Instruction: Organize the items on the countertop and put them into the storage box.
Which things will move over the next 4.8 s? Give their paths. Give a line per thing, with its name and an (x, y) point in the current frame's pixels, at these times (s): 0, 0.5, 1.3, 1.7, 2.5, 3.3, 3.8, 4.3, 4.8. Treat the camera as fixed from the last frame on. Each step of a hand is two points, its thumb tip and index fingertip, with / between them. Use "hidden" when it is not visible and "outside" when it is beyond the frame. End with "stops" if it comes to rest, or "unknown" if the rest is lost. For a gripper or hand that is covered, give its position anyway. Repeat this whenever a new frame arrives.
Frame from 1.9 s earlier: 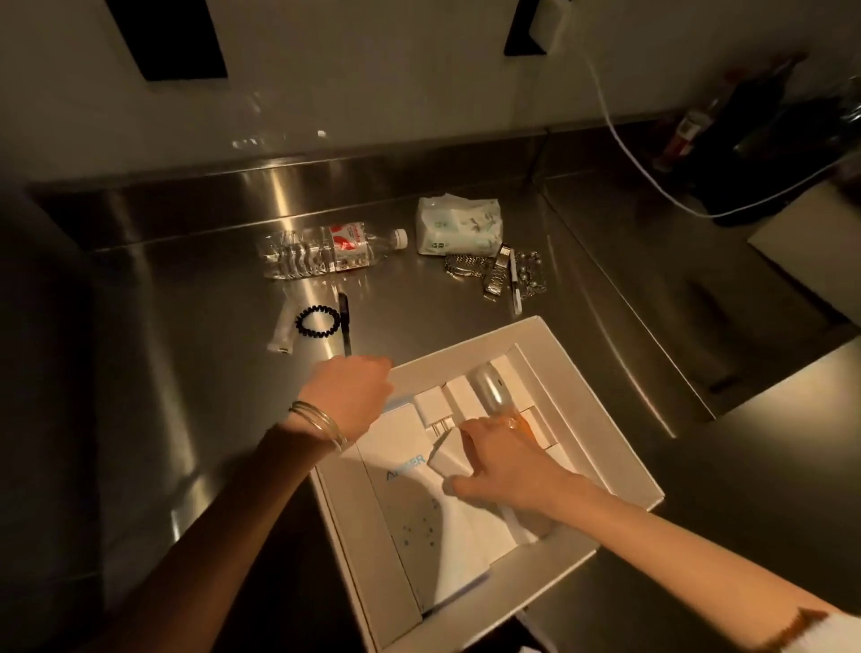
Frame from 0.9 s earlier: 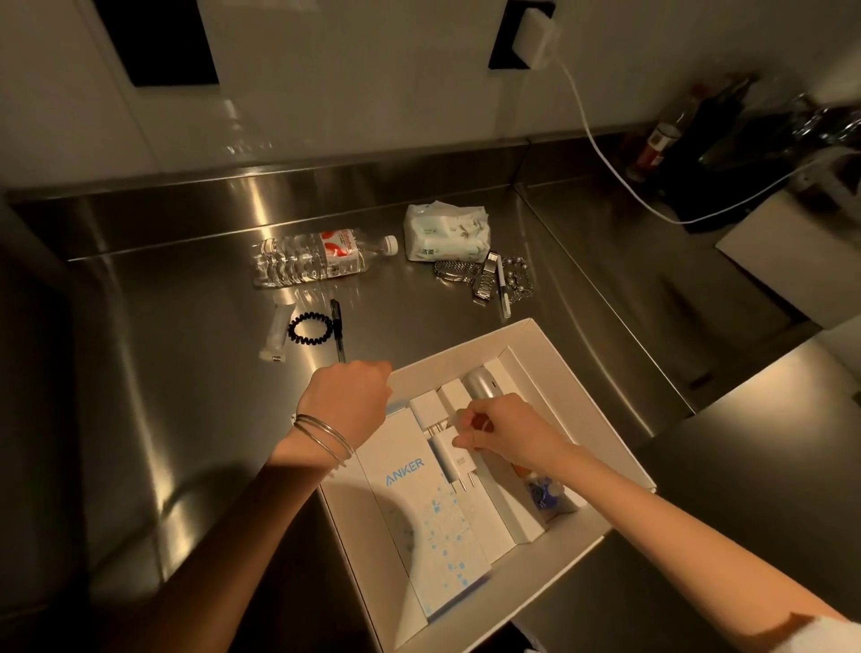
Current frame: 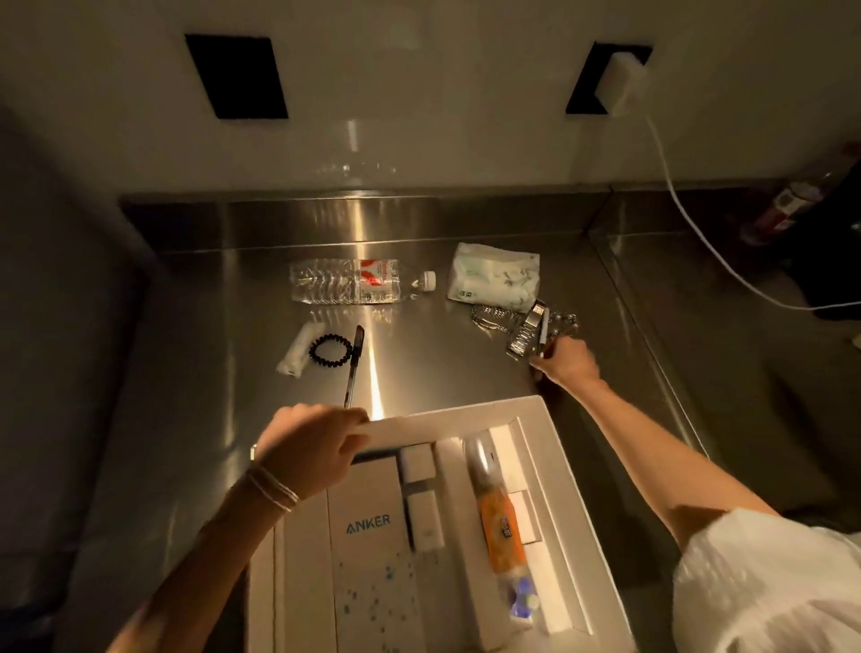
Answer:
white storage box: (430, 539) (437, 551) (427, 576) (419, 578) (364, 546) (382, 535) (376, 537) stops
white pen: (543, 334) (610, 338) (443, 577) (378, 581) stops
black pen: (354, 365) (354, 365) (354, 365) (354, 365) (378, 357) (422, 529) (418, 538) (416, 555) (406, 562)
left hand: (363, 445)/(359, 443) (351, 427)/(342, 443) (365, 419)/(364, 412) (362, 424)/(359, 418) (287, 435)/(280, 441) (323, 395)/(328, 381) (329, 398)/(327, 396) (330, 390)/(332, 388) (330, 398)/(329, 393)
right hand: (531, 359)/(547, 359) (601, 367)/(595, 366) (455, 559)/(453, 549) (417, 424)/(418, 427) (396, 354)/(393, 341) (411, 539)/(427, 518) (398, 558)/(423, 532) (399, 551)/(415, 524) (452, 491)/(447, 481)

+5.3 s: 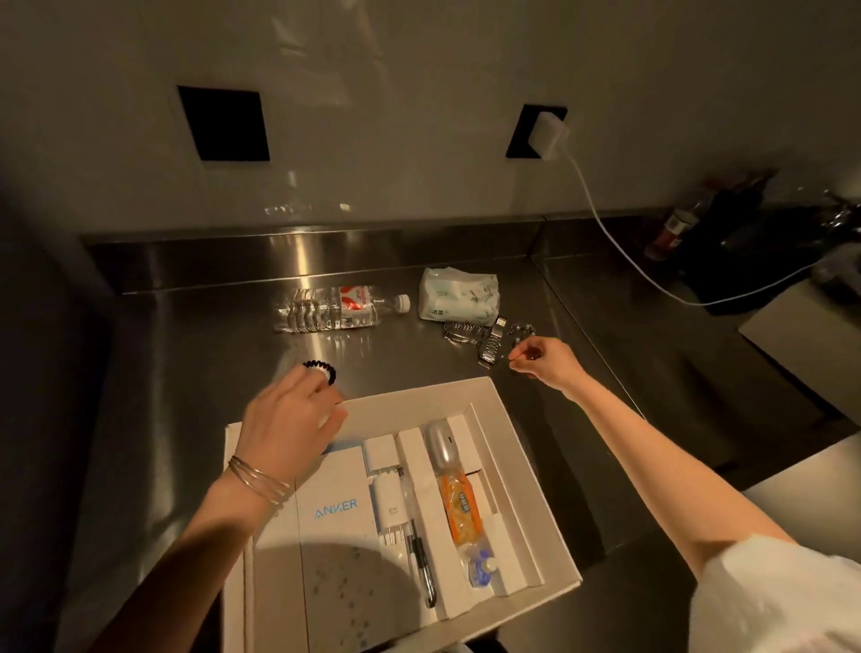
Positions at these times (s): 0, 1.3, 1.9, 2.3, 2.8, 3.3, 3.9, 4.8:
white storage box: (393, 522) (400, 529) (403, 529) (400, 531) (396, 511) (378, 511) (401, 532) (401, 537)
black coil hair tie: (319, 372) (422, 339) (463, 415) (454, 436) stops
small translucent packet: (282, 370) (282, 370) (282, 370) (282, 370) (282, 370) (291, 383) (426, 417) (400, 572)
left hand: (339, 403)/(334, 412) (341, 403)/(332, 417) (319, 426)/(322, 414) (319, 428)/(324, 413) (323, 408)/(320, 415) (322, 407)/(318, 414) (319, 405)/(319, 413) (315, 410)/(318, 408)
right hand: (513, 367)/(511, 363) (443, 338)/(437, 338) (480, 421)/(476, 420) (476, 442)/(474, 454) (447, 358)/(440, 356) (308, 382)/(286, 370) (425, 443)/(420, 415) (406, 564)/(404, 567)

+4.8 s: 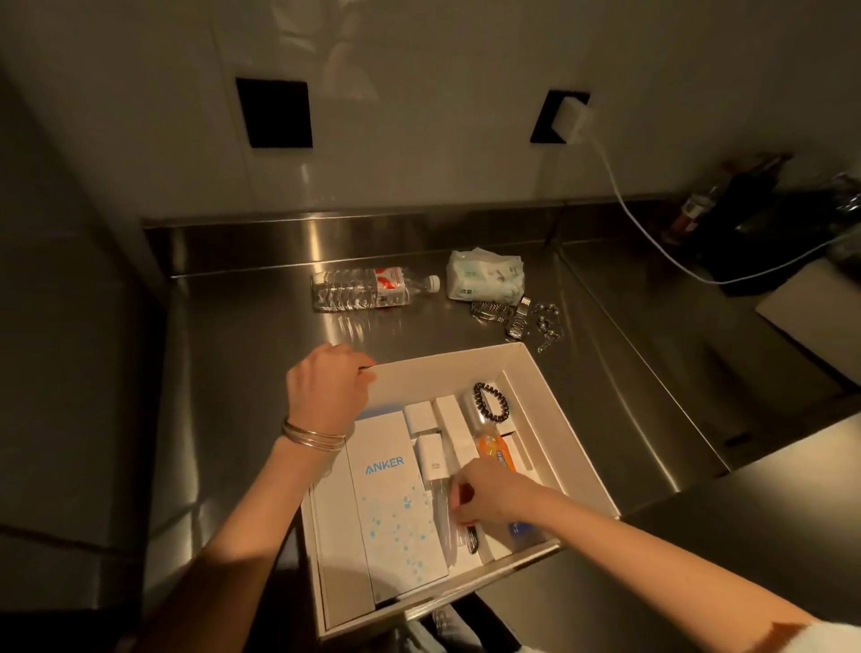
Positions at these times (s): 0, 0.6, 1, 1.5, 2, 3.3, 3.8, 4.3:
white storage box: (451, 485) (438, 481) (453, 459) (453, 417) (449, 420) (455, 415) (456, 420) (446, 422)
small translucent packet: (448, 520) (462, 466) stops
large silver watch: (527, 310) (527, 310) (527, 310) (527, 310) (525, 324) (391, 418) (356, 422) (356, 422)
left hand: (368, 371)/(370, 369) (365, 382)/(369, 377) (367, 374)/(371, 368) (367, 341)/(367, 343) (371, 332)/(361, 342) (372, 332)/(371, 327) stops
right hand: (453, 513)/(452, 515) (464, 469)/(459, 471) (486, 315)/(477, 313) (518, 305)/(504, 305) (528, 319)/(506, 308) (384, 414)/(383, 413) (377, 421)/(363, 411) (578, 319)/(559, 316)

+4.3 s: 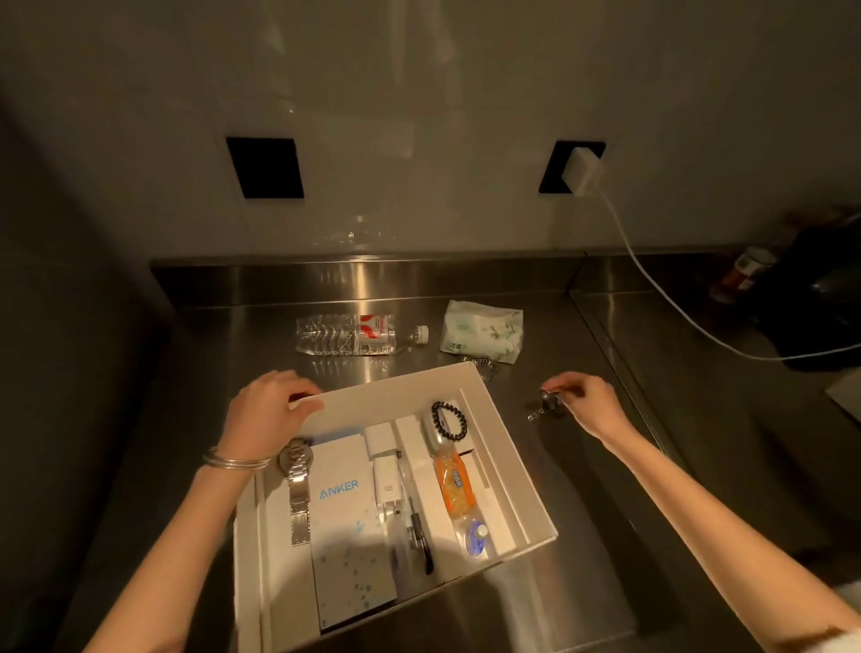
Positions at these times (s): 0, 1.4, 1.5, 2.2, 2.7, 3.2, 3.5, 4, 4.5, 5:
silver chain bracelet: (549, 403) (337, 478) (329, 470) stops
slim silver metal watch: (478, 362) hidden hidden hidden (474, 364) (472, 337) (339, 494) (289, 569) stops
right hand: (565, 395)/(544, 389) (341, 467)/(334, 458) (328, 460)/(322, 450) (491, 359)/(472, 354) (482, 382)/(479, 379) (484, 354)/(478, 348) (354, 505)/(350, 497) (299, 565)/(296, 556) (379, 445)/(362, 440) (475, 354)/(475, 331)

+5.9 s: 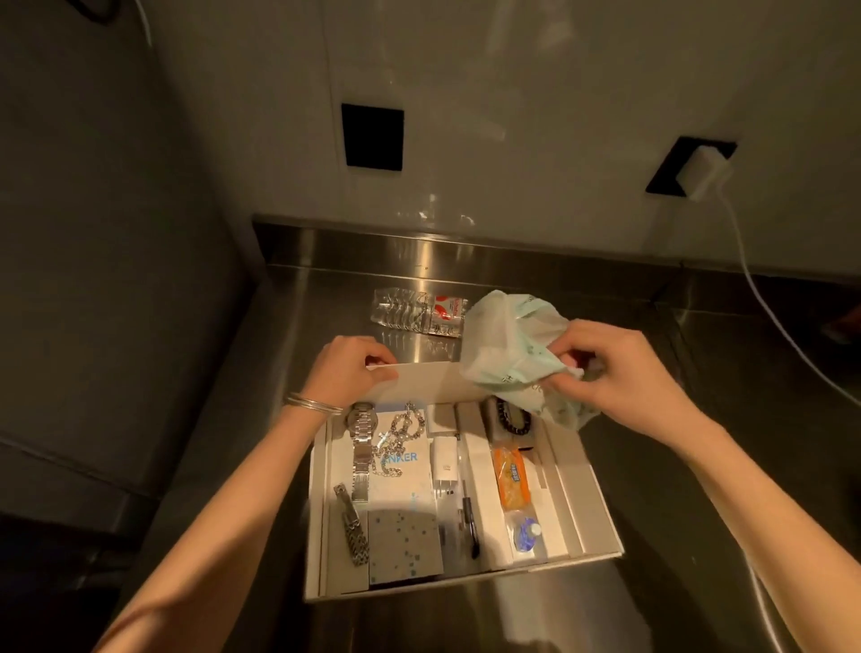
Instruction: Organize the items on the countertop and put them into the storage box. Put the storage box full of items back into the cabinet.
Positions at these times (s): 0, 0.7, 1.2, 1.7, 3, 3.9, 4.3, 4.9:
white storage box: (460, 478) (455, 478) (454, 477) (444, 481) (455, 494) (456, 504) (457, 506) (450, 497)
silver chain bracelet: (400, 436) (400, 436) (400, 436) (400, 436) (400, 436) (400, 436) (400, 436) (384, 447)
pale green tissue pack: (522, 353) (440, 425) (452, 420) stops
clear water bottle with red label: (424, 312) (424, 312) (426, 313) (426, 317) (491, 438) (436, 502) (444, 527) (457, 513)
left hand: (396, 367)/(397, 363) (391, 364)/(398, 360) (392, 365)/(397, 359) (393, 364)/(396, 361) (334, 440)/(337, 413) (372, 594)/(363, 581) (414, 616)/(406, 582) (418, 582)/(415, 579)
right hand: (541, 376)/(543, 370) (453, 441)/(445, 416) (448, 325)/(448, 295) (449, 346)/(452, 301) (539, 490)/(536, 425) (484, 540)/(467, 489) (501, 614)/(495, 556) (485, 577)/(509, 545)

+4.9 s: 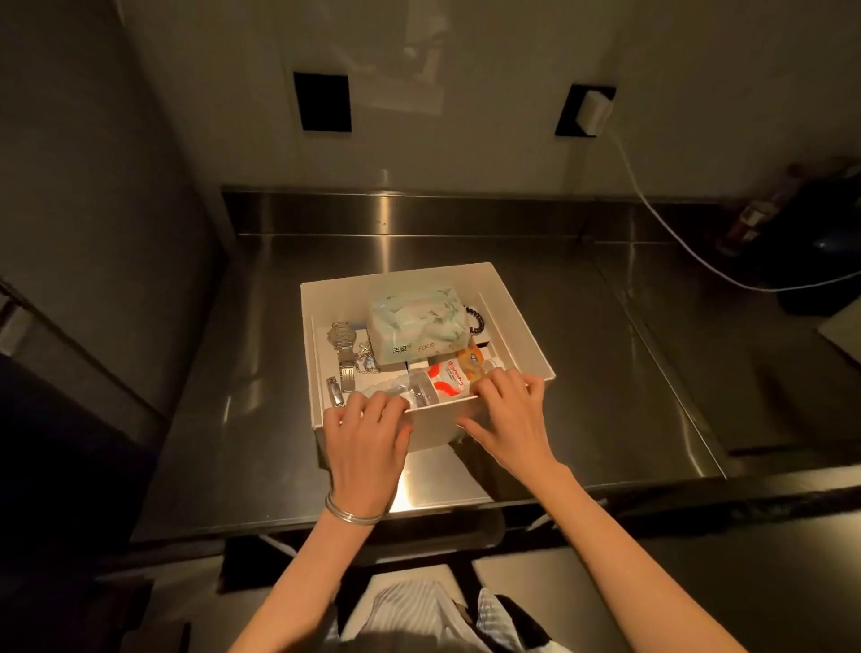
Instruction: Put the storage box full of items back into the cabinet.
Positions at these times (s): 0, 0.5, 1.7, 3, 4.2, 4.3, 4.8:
white storage box: (421, 357) (452, 365) outside outside (440, 530) (437, 522) (440, 506)
black coil hair tie: (475, 320) (473, 316) (590, 623) (525, 590) hidden hidden hidden
large silver watch: (344, 350) (348, 368) outside outside hidden hidden hidden
silver chain bracelet: (365, 357) (371, 371) outside outside hidden hidden hidden
pale green tissue pack: (418, 324) (422, 329) outside (493, 642) (420, 476) (419, 471) (428, 472)
clear water bottle with red label: (430, 384) (460, 379) outside outside hidden hidden hidden
left hand: (403, 420)/(400, 411) (443, 428)/(443, 408) outside outside (418, 549)/(415, 550) (415, 541)/(411, 540) (416, 528)/(407, 520)
right hand: (457, 422)/(472, 389) (486, 410)/(498, 372) outside outside (459, 537)/(454, 523) (462, 528)/(456, 517) (459, 519)/(455, 511)

